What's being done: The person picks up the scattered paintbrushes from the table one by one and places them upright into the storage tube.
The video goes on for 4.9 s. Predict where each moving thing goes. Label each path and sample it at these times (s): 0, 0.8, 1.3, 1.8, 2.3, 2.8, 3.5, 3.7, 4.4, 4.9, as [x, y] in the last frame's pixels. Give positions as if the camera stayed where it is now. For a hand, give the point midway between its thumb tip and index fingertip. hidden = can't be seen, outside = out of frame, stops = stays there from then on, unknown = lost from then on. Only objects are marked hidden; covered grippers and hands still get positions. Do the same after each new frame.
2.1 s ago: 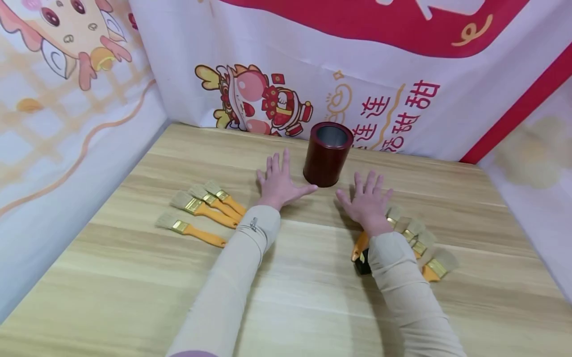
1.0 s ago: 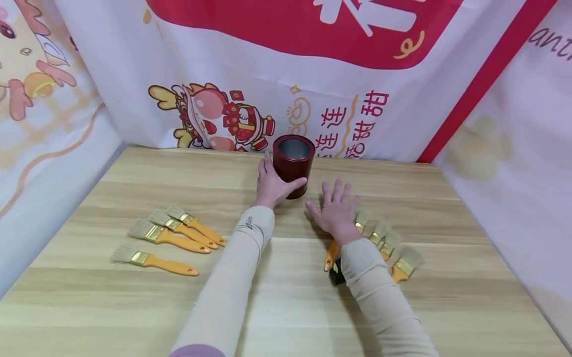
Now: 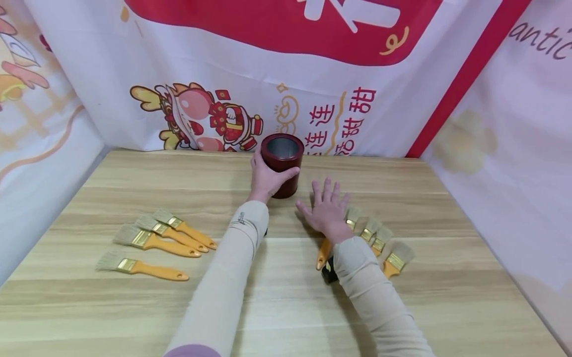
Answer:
dark red cylindrical storage tube: [282, 166] [284, 169] [283, 174] [283, 174] [283, 174] [284, 181] [284, 188] [286, 193] stops
orange-handled paintbrush: [392, 266] [392, 266] [392, 266] [392, 266] [399, 275] [400, 283] [405, 243] [399, 221] [369, 175] [329, 144]
left hand: [275, 154] [277, 156] [276, 164] [276, 164] [276, 164] [276, 170] [278, 179] [279, 182] stops
right hand: [302, 190] [302, 188] [319, 195] unknown

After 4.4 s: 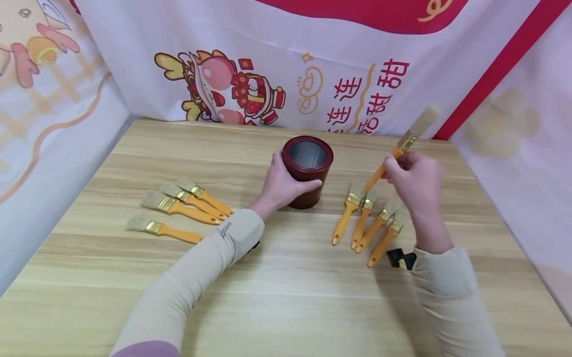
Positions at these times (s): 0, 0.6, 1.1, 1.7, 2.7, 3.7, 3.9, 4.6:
orange-handled paintbrush: [398, 154] [356, 119] [332, 138] [303, 157] stops
orange-handled paintbrush: [391, 233] [391, 233] [391, 233] [391, 233] [391, 233] [411, 232] [418, 202] [386, 157]
right hand: [382, 160] [344, 128] [324, 143] [346, 159] [389, 232] [403, 233] [409, 204] [380, 155]

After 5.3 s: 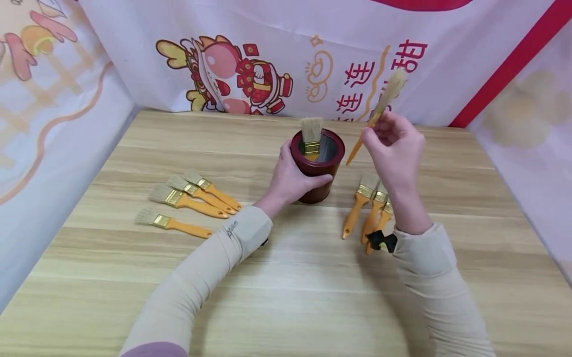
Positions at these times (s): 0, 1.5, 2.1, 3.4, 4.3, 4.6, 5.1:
orange-handled paintbrush: [373, 123] [324, 148] stops
orange-handled paintbrush: [384, 216] [384, 216] [384, 216] [396, 219] [412, 178] [404, 155] [398, 110]
right hand: [365, 122] [361, 150] [388, 213] [392, 221] [404, 187] [394, 159] [384, 117]

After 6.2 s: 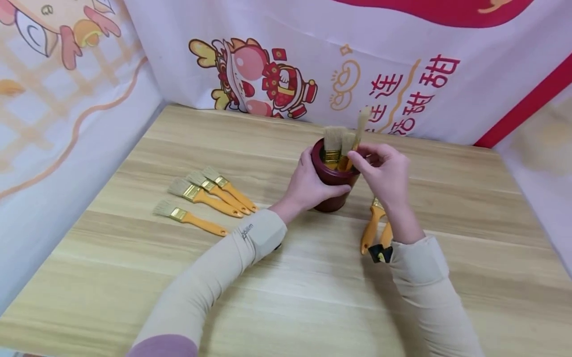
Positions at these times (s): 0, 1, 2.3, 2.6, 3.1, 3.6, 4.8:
orange-handled paintbrush: [355, 149] [329, 155] stops
orange-handled paintbrush: [388, 232] [388, 232] [417, 196] [421, 168] [412, 132] [387, 125] [354, 153]
right hand: [350, 150] [384, 228] [405, 204] [406, 174] [393, 142] [373, 133] [376, 170]

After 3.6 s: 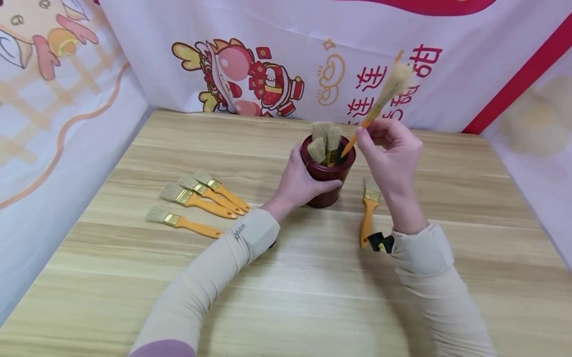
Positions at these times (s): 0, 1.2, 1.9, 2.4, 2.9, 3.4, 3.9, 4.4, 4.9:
orange-handled paintbrush: [369, 120] [345, 145] stops
orange-handled paintbrush: [370, 206] [370, 206] [371, 206] [379, 207] [385, 198] [385, 156] [361, 128] [357, 121] [354, 131]
right hand: [358, 128] [364, 164] [367, 212] [375, 208] [380, 202] [377, 162] [356, 135] [352, 125] [349, 137]

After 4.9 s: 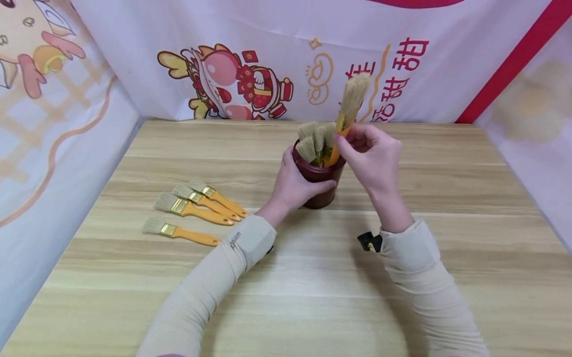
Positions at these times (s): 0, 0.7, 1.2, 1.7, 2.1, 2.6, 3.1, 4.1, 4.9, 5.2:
orange-handled paintbrush: [342, 130] [314, 153] stops
orange-handled paintbrush: [180, 232] [180, 232] [180, 232] [180, 232] [180, 232] [180, 232] [180, 232] [181, 240] [194, 214] [223, 205]
left hand: [311, 161] [312, 162] [312, 162] [311, 162] [309, 163] [309, 166] [246, 188] [176, 238] [195, 217] [221, 210]
right hand: [336, 136] [345, 142] [345, 154] [343, 163] [334, 173] [320, 153] stops

